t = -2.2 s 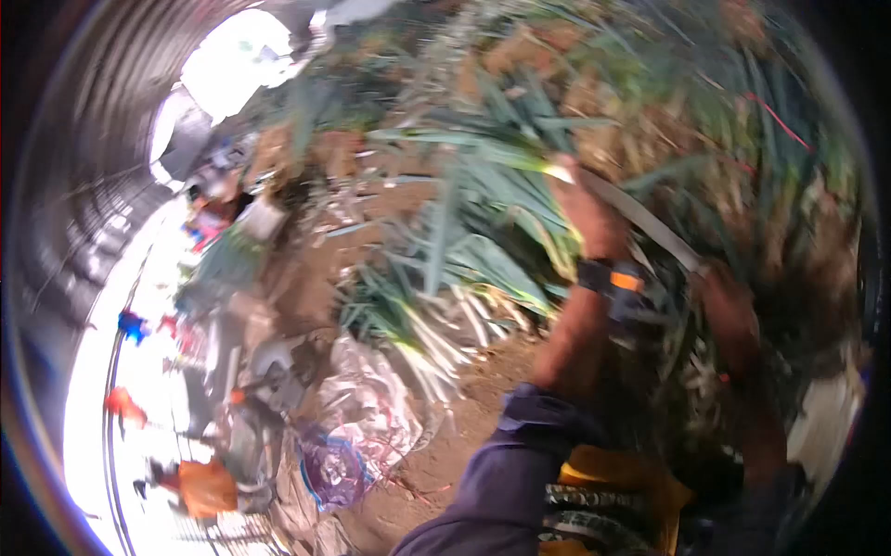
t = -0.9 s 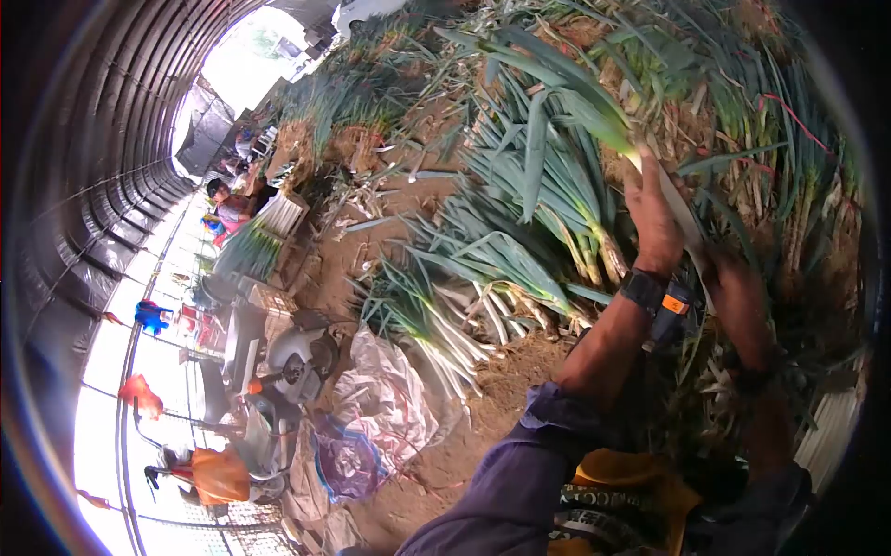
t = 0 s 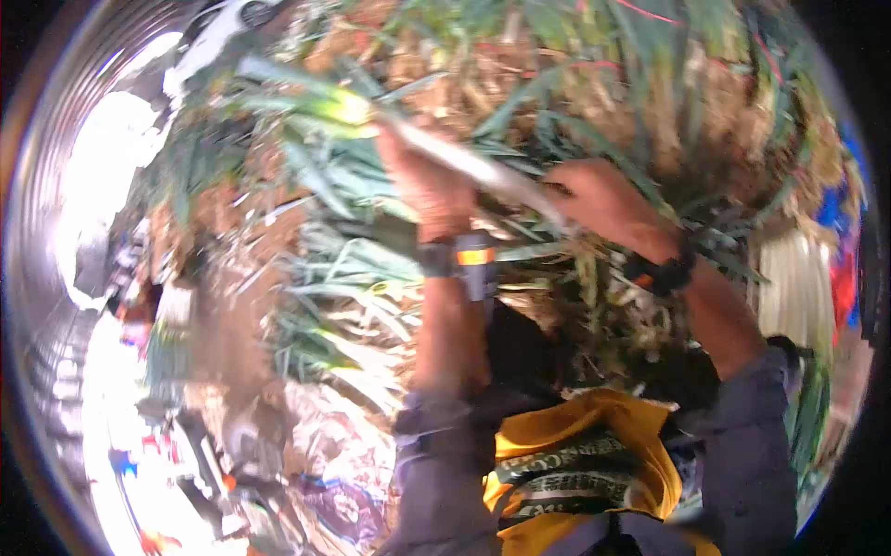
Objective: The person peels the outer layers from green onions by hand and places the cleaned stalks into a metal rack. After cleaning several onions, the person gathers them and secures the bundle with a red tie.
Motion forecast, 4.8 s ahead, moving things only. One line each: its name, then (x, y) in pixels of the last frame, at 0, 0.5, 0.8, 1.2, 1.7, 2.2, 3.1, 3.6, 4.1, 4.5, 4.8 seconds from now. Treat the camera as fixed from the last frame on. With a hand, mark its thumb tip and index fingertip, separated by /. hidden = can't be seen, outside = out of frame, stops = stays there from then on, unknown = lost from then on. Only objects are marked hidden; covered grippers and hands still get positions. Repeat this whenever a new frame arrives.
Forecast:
green onion with long white stalk: (397, 126) (386, 123) (395, 121) (392, 116) (417, 134) (452, 123) (533, 103) (524, 99) (537, 111) (532, 98) (555, 98)
left hand: (375, 129)/(415, 124) (364, 133)/(401, 115) (362, 129)/(386, 90) (370, 124)/(405, 111) (384, 125)/(408, 113) (413, 117)/(441, 104) (492, 95)/(520, 97) (484, 102)/(514, 97) (497, 108)/(525, 108) (494, 104)/(524, 96) (510, 102)/(544, 93)
right hand: (552, 197)/(553, 190) (543, 205)/(547, 201) (536, 191)/(536, 174) (533, 194)/(533, 174) (556, 181)/(554, 146) (576, 121)/(550, 120) (628, 102)/(607, 73) (560, 134)/(538, 119) (562, 180)/(539, 167) (606, 121)/(588, 97) (590, 95)/(563, 74)

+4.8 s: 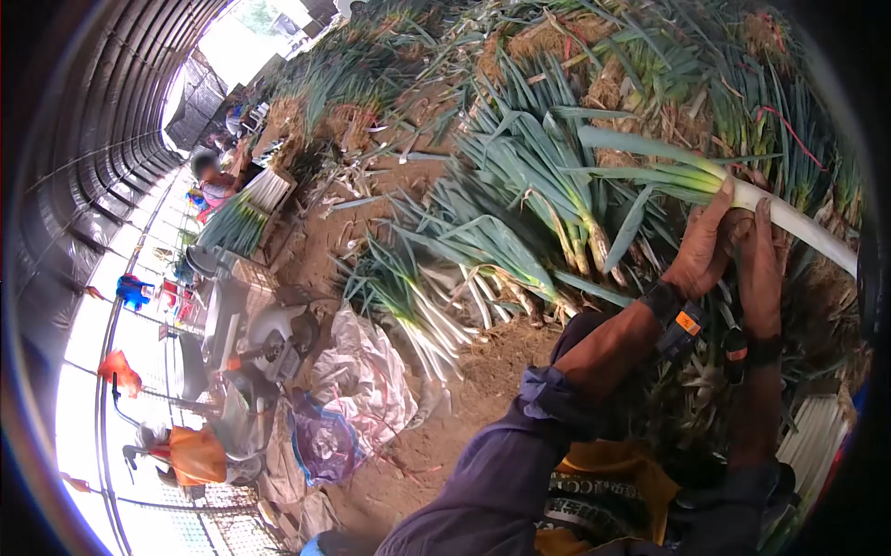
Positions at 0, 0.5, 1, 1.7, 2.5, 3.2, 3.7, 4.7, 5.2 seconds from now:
green onion with long white stalk: (745, 195) (789, 210) (773, 212) (747, 189) (720, 195) (746, 222) (744, 221) (814, 299) (840, 311)
left hand: (723, 181)/(741, 187) (755, 223)/(739, 197) (756, 254)/(752, 224) (725, 185)/(723, 181) (700, 181)/(700, 186) (732, 210)/(728, 208) (724, 207)/(717, 203) (636, 178)/(631, 170) (669, 194)/(669, 175)
right hand: (766, 205)/(752, 179) (800, 207)/(791, 181) (768, 215)/(773, 198) (743, 207)/(757, 190) (722, 223)/(728, 194) (747, 250)/(755, 226) (758, 254)/(761, 240) (817, 327)/(826, 304) (851, 329)/(854, 316)

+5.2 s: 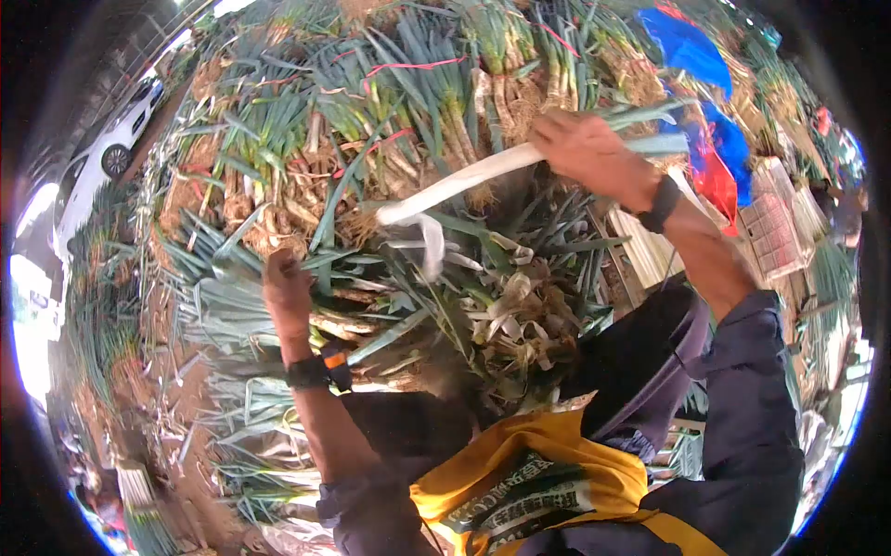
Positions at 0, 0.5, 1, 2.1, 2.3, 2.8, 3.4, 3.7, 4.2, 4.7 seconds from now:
green onion with long white stalk: (529, 154) (471, 180) (473, 183) (468, 170) (462, 174) (474, 104) (811, 191) (755, 283) (719, 257) (703, 240)
left hand: (297, 264)/(286, 250) (412, 244)/(399, 226) (407, 246)/(398, 237) (341, 266)/(334, 239) (304, 243)/(314, 239) (383, 242)/(361, 227) (498, 228)/(475, 206) (549, 225)/(535, 213) (558, 249)/(549, 231) (563, 254)/(554, 228)
right hand: (560, 149)/(548, 138) (504, 170)/(490, 161) (507, 180)/(487, 164) (506, 178)/(480, 147) (511, 167)/(479, 142) (496, 116)/(479, 83) (822, 201)/(824, 194) (759, 309)/(762, 295) (713, 269)/(722, 268) (699, 265)/(700, 263)

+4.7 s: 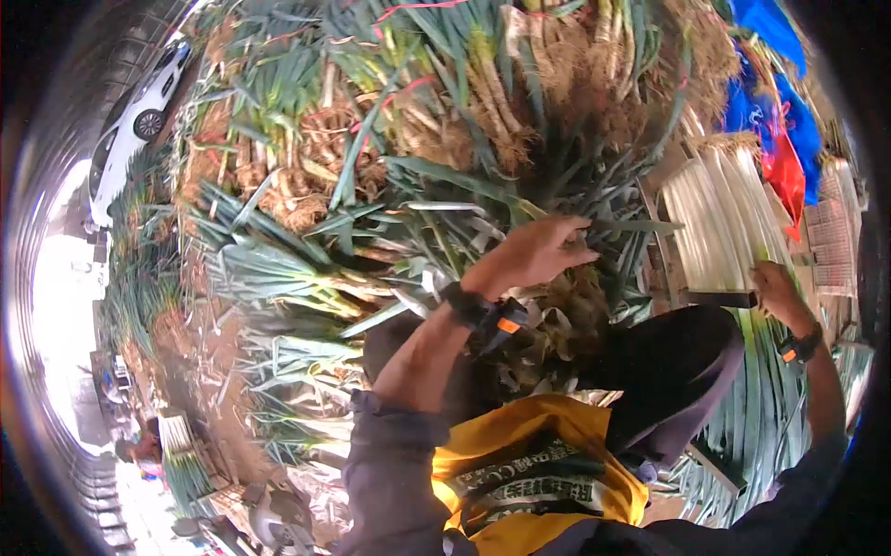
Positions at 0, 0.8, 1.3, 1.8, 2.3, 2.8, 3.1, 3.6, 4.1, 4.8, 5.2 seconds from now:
green onion with long white stalk: hidden hidden (482, 55) (482, 55) (470, 67) (386, 100) (386, 169) (341, 215) (338, 217) (306, 240) (346, 214)
left hand: (590, 259)/(586, 220) (222, 284)/(236, 265) (278, 269)/(285, 260) (384, 180)/(393, 177) (379, 151)/(394, 145) (333, 160)/(355, 142) (304, 151)/(323, 125) (259, 200)/(284, 182) (230, 237)/(246, 211) (190, 269)/(215, 218) (232, 240)/(257, 209)
right hand: (753, 287)/(755, 283) (510, 274)/(521, 269) (429, 179)/(439, 172) (456, 100)/(455, 88) (472, 112)/(461, 93) (359, 215)/(390, 202) (375, 336)/(415, 307) (311, 228)/(319, 220) (295, 268)/(288, 233) (351, 254)/(352, 230) (271, 255)/(271, 236)

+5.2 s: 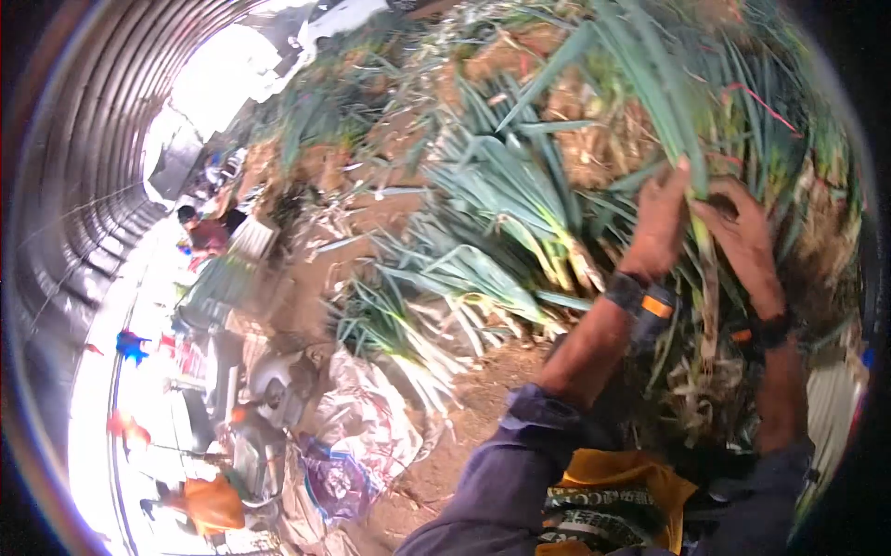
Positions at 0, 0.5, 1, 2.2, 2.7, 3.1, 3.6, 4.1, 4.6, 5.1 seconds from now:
green onion with long white stalk: (700, 220) (665, 191) (627, 196) (674, 188) (633, 180) (614, 172) (616, 177) (623, 174) (647, 178) (622, 173)
left hand: (681, 162)/(694, 160) (671, 164)/(652, 141) (629, 148)/(608, 132) (659, 155)/(667, 146) (600, 144)/(623, 155) (610, 144)/(635, 124) (613, 139)/(649, 123) (628, 142)/(640, 139) (671, 159)/(659, 135) (637, 148)/(624, 128)
right hand: (700, 204)/(702, 192) (683, 228)/(680, 204) (717, 329)/(729, 313) (700, 246)/(707, 242) (702, 283)/(697, 262) (697, 348)/(698, 345) (687, 300)/(683, 282) (720, 338)/(722, 316) (710, 265)/(712, 253) (697, 378)/(699, 367)

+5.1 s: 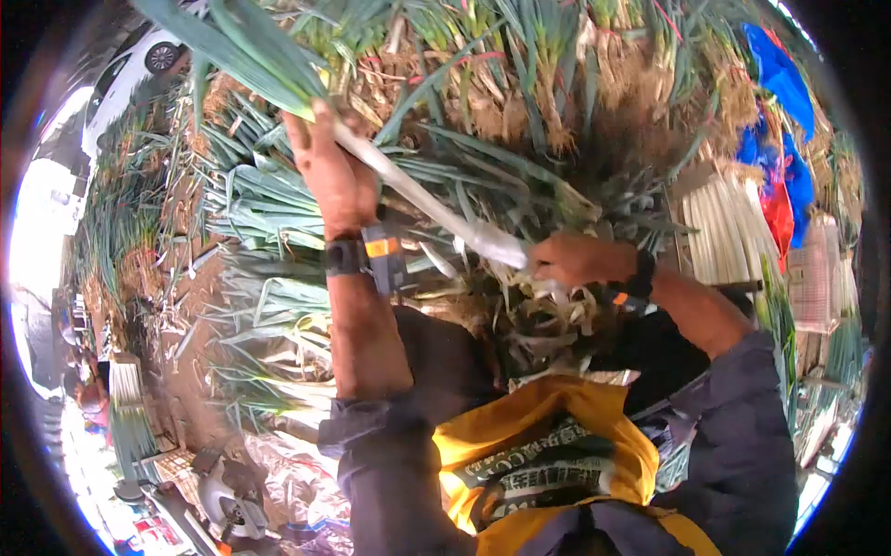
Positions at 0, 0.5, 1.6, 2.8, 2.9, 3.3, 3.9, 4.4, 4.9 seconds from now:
green onion with long white stalk: (341, 133) (305, 142) (291, 162) (379, 115) (376, 119) (341, 129) (309, 147) (380, 139) (361, 121)
left hand: (312, 106)/(295, 95) (278, 140)/(289, 130) (271, 158)/(288, 152) (357, 96)/(342, 89) (353, 98)/(337, 91) (308, 109)/(307, 99) (266, 146)/(286, 127) (313, 123)/(330, 110) (304, 139)/(310, 122)
right hand: (539, 281)/(537, 269) (477, 236)/(478, 213) (480, 237)/(473, 200) (431, 171)/(440, 164) (433, 173)/(443, 164) (507, 138)/(504, 123) (495, 158)/(498, 125) (494, 162)/(486, 123) (449, 199)/(435, 177)

